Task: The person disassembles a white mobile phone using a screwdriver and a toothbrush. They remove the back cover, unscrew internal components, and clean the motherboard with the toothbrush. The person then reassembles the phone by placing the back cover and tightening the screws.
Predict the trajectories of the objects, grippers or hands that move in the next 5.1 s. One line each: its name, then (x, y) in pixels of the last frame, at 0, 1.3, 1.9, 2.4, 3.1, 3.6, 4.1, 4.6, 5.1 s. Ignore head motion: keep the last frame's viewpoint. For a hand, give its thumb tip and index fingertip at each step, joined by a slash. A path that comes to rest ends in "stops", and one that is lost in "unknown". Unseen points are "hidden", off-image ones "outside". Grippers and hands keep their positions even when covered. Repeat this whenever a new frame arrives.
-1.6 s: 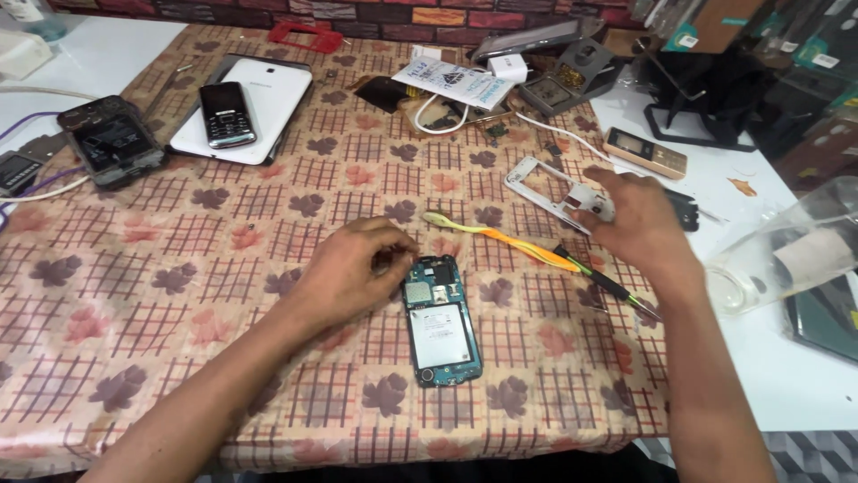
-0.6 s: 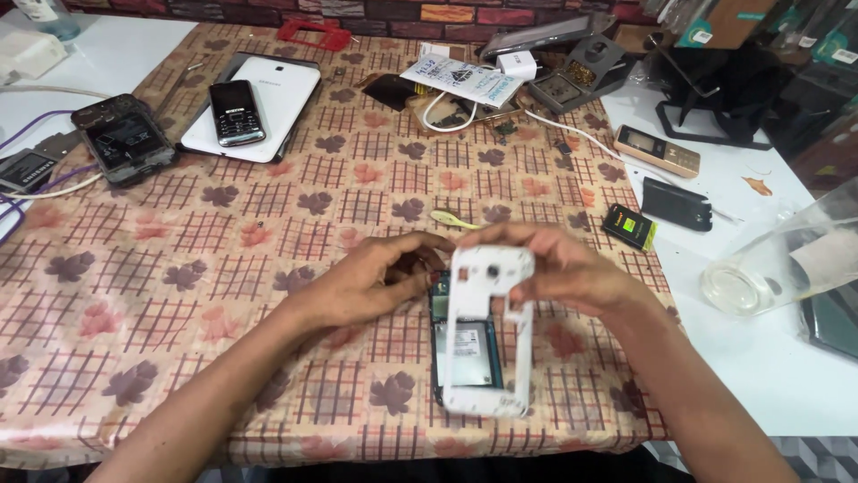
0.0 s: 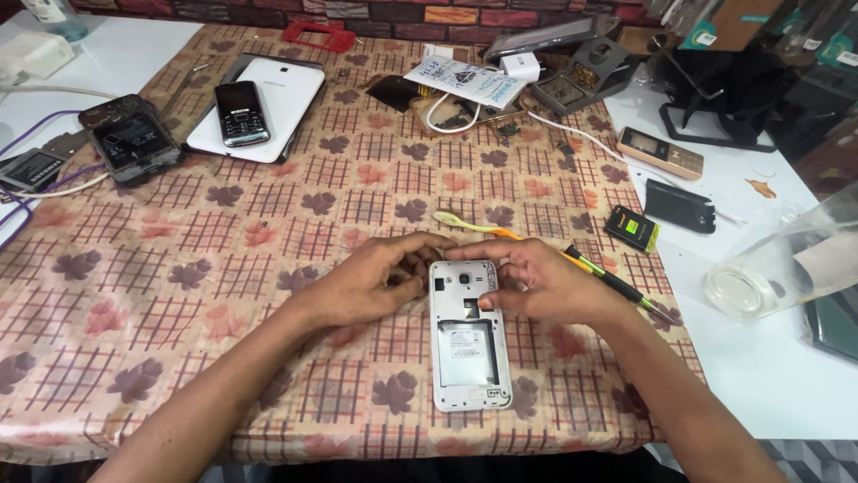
white plastic phone frame: (468, 334) (464, 355) (456, 314) (455, 323) (422, 238) (424, 240) (444, 309) (460, 311) (471, 319)
opened smartphone body: (468, 337) (464, 357) (456, 316) (455, 326) (423, 242) (426, 244) (446, 311) (461, 313) (471, 320)
black and green screwdriver: (615, 282) (615, 282) (615, 282) (615, 282) (615, 282) (615, 282) (611, 270) (607, 258) (562, 191)
left hand: (421, 283)/(455, 254) (427, 361)/(461, 223) (441, 264)/(435, 295) (435, 250)/(436, 278) (370, 188)/(386, 216) (425, 302)/(429, 260) (425, 274)/(429, 233) (439, 324)/(461, 241) (448, 364)/(478, 280)
right hand: (480, 312)/(445, 260) (469, 317)/(451, 245) (483, 247)/(482, 245) (473, 255)/(477, 263) (456, 302)/(443, 276) (458, 304)/(447, 279) (526, 272)/(516, 259) (602, 264)/(572, 213) (572, 182)/(600, 139)

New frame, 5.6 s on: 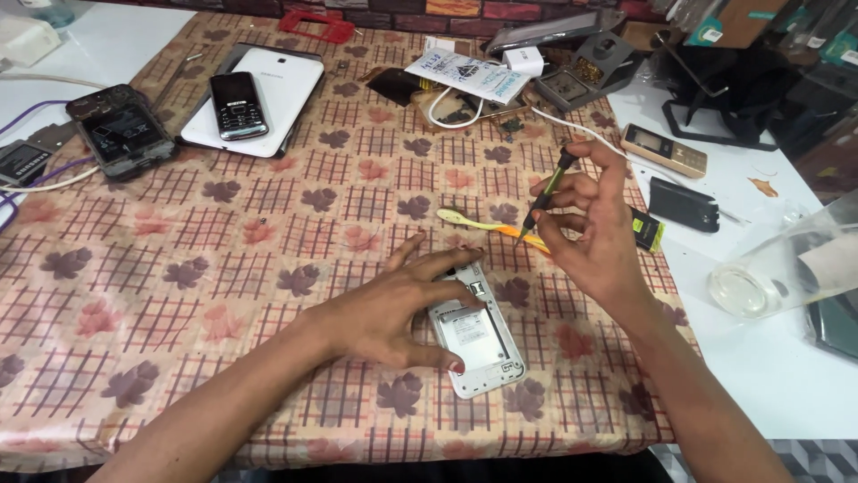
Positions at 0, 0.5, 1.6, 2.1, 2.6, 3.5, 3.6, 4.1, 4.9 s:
black and green screwdriver: (544, 197) (548, 203) (511, 222) (508, 225) (510, 227) (530, 231) (508, 220) (527, 226) (516, 221)
left hand: (452, 373)/(477, 304) (449, 313)/(454, 265) (456, 317)/(460, 229) (456, 318)/(458, 229) (456, 319)/(458, 233) (458, 320)/(459, 227) (456, 318)/(458, 229) (457, 336)/(457, 219) (456, 357)/(462, 229)
right hand: (543, 216)/(576, 148) (544, 224)/(570, 152) (504, 241)/(543, 176) (501, 244)/(536, 184) (502, 243)/(536, 183) (494, 226)/(543, 186) (503, 238)/(537, 183) (501, 227)/(548, 180) (513, 235)/(544, 177)

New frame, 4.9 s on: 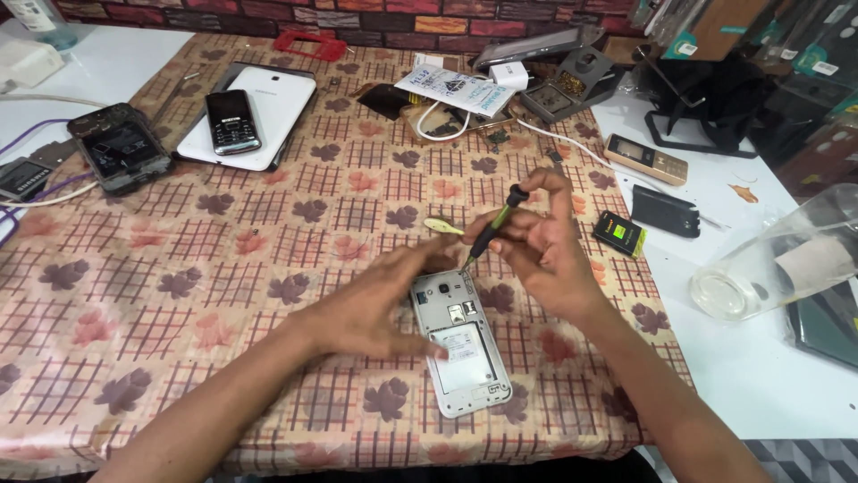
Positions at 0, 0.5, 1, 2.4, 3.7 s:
black and green screwdriver: (491, 229) (483, 229) (525, 212) (451, 324) (450, 332)
left hand: (441, 363)/(446, 239) (428, 401)/(446, 249) (426, 400)/(468, 317) (426, 392)/(453, 308) (431, 390)/(443, 312)
right hand: (494, 243)/(521, 188) (479, 251)/(513, 191) (521, 239)/(550, 164) (463, 351)/(452, 264) (456, 363)/(446, 274)

